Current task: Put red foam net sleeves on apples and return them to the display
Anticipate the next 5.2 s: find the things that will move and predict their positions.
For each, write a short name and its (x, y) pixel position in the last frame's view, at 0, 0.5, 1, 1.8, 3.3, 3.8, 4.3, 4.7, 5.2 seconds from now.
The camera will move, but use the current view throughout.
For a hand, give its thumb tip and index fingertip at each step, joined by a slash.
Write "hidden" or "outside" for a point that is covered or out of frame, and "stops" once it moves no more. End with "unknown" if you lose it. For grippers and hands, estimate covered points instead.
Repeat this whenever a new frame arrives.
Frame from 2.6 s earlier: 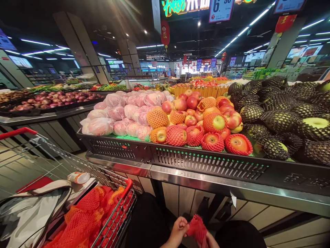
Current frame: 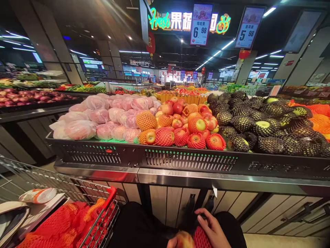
red-yellow apple: hidden (178, 233) (173, 227) (182, 222) (175, 231) (184, 242) (182, 233) (184, 233) (185, 233)
red foam net sleeve: (201, 239) (203, 234) (197, 237) outside (177, 230) (185, 247) (182, 235) (184, 234) (185, 234)
right hand: (197, 216)/(195, 218) (202, 218)/(207, 223) (193, 217)/(194, 220) (182, 239)/(184, 237) (188, 233)/(187, 221) (188, 226)/(194, 231) (191, 239)/(182, 221) (186, 243)/(182, 221) outside/(184, 218)

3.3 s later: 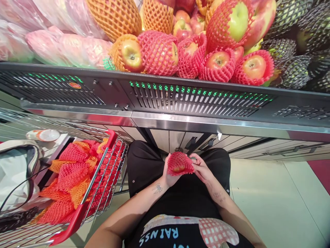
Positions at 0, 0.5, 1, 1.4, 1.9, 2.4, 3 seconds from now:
red-yellow apple: (178, 164) (186, 171) (185, 166) (187, 166) (188, 167) (190, 165) (177, 160)
red foam net sleeve: (180, 164) (187, 174) (184, 167) (187, 167) (188, 167) (190, 165) (178, 160)
left hand: (171, 152)/(184, 155) (182, 158)/(191, 163) (176, 156)/(185, 157) (179, 162)/(181, 154) (177, 156)/(178, 161) (182, 166)/(181, 152) (185, 173)/(172, 152)
right hand: (191, 167)/(190, 158) (192, 163)/(196, 165) (193, 172)/(184, 158) (189, 174)/(185, 158) (187, 177)/(187, 156) (194, 163)/(187, 156) (191, 167)/(187, 155)

